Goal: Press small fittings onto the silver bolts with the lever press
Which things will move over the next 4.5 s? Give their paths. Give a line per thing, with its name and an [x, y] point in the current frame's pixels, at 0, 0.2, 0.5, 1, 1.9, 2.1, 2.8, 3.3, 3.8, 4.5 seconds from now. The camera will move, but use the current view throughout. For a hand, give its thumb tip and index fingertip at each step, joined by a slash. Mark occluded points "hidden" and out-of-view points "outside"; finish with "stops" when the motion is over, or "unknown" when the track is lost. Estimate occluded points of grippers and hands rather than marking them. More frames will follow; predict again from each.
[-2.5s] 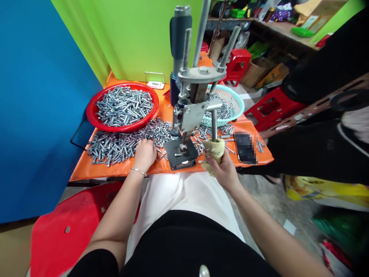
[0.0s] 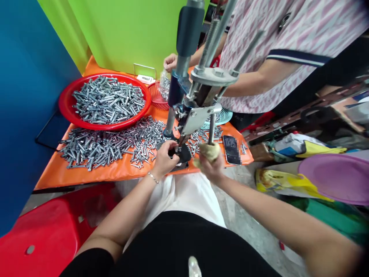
press lever wrapped in yellow cloth: [210, 152] [211, 153] [212, 155] [221, 161] [212, 155] stops
silver bolt: [176, 148] [176, 150] [176, 148] [169, 161] hidden hidden hidden hidden hidden hidden
silver bolt: hidden hidden hidden hidden hidden hidden hidden hidden [165, 144] [178, 150]
left hand: [174, 155]/[177, 144] [175, 155]/[177, 146] [180, 149]/[179, 150] [169, 156]/[169, 157] [149, 146]/[151, 147] [148, 147]/[150, 147] [163, 149]/[162, 145] [146, 144]/[149, 143] [163, 147]/[166, 145] [176, 153]/[180, 152]

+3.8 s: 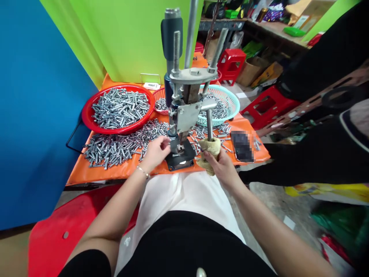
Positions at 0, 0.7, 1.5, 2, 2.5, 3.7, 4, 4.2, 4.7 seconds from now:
press lever wrapped in yellow cloth: [210, 149] [211, 149] [212, 150] [212, 151] [212, 151] hidden hidden hidden [260, 150]
silver bolt: [169, 143] [181, 148] [180, 148] [179, 146] hidden hidden hidden hidden hidden
left hand: [167, 147]/[170, 144] [180, 151]/[183, 150] [181, 151]/[182, 144] [175, 149]/[176, 141] [155, 141]/[157, 139] [184, 144]/[184, 147] [183, 144]/[182, 148] [184, 145]/[183, 150] [181, 148]/[184, 145]

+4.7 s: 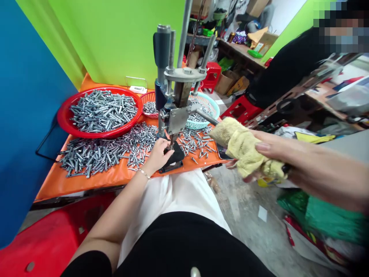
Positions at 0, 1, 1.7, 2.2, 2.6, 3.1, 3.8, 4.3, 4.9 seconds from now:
press lever wrapped in yellow cloth: [239, 145] [210, 155] [204, 151] [203, 151] stops
left hand: [171, 150]/[173, 146] [171, 149]/[169, 154] [117, 154]/[115, 147] [92, 152]/[94, 144] [107, 157]/[110, 149] [131, 147]/[136, 148] [171, 153]/[172, 151] [172, 153]/[175, 152] [166, 152]/[169, 144]
right hand: [252, 140]/[235, 131] [206, 154]/[203, 151] [194, 156]/[196, 151] [192, 154]/[194, 149] stops

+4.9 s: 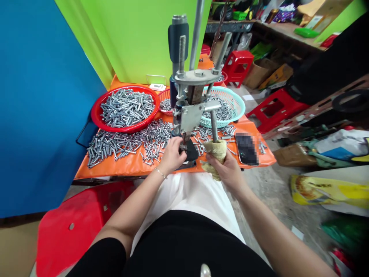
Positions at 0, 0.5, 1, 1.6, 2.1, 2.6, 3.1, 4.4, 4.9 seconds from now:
press lever wrapped in yellow cloth: [216, 152] [216, 153] [252, 157] [289, 129] [292, 131] [210, 144] [226, 157] [217, 156] [216, 156]
silver bolt: hidden hidden [182, 142] [183, 145] [184, 144] [183, 148] [184, 151] hidden hidden
left hand: [179, 150]/[183, 142] [140, 156]/[143, 158] [185, 143]/[184, 142] [183, 145]/[183, 144] [185, 145]/[186, 145] [181, 153]/[183, 143] [187, 147]/[186, 150] [130, 141]/[128, 141] [150, 146]/[154, 145]
right hand: [205, 155]/[208, 150] [205, 155]/[207, 150] [264, 158]/[238, 155] [324, 116]/[298, 119] [269, 134]/[272, 135] [203, 150]/[210, 143] [224, 153]/[218, 152] [218, 150]/[210, 148] [216, 150]/[209, 148]

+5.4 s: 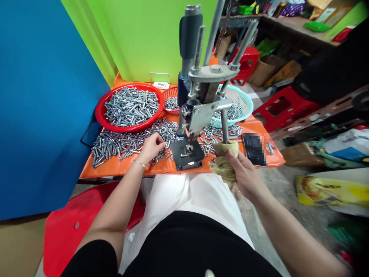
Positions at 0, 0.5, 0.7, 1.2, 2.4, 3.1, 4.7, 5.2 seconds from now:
press lever wrapped in yellow cloth: [226, 156] [226, 155] [226, 156] [226, 155] [218, 147] [216, 147] hidden hidden
silver bolt: [164, 144] [176, 148] [182, 151] [190, 145] [190, 146] hidden hidden hidden
left hand: [166, 145]/[163, 143] [178, 150]/[176, 146] [181, 151]/[178, 147] [192, 146]/[190, 146] [190, 150]/[189, 151] [167, 149]/[169, 148] [192, 143]/[189, 145] [193, 145]/[191, 147]
right hand: [226, 150]/[218, 149] [227, 150]/[219, 151] [227, 150]/[219, 151] [224, 151]/[218, 152] [208, 149]/[211, 143] [205, 151]/[210, 145] unknown

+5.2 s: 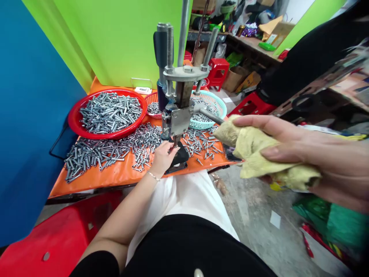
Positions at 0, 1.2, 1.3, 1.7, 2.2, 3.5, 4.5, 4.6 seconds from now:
press lever wrapped in yellow cloth: hidden [224, 159] [222, 159] [214, 157] [212, 157] stops
silver bolt: [175, 147] [164, 151] hidden hidden hidden hidden hidden hidden
left hand: [177, 147]/[176, 150] [161, 151]/[159, 155] [137, 151]/[136, 154] [139, 154]/[142, 155] [151, 145]/[152, 144] [170, 153]/[172, 152] [143, 149]/[146, 149] [143, 149]/[145, 150]

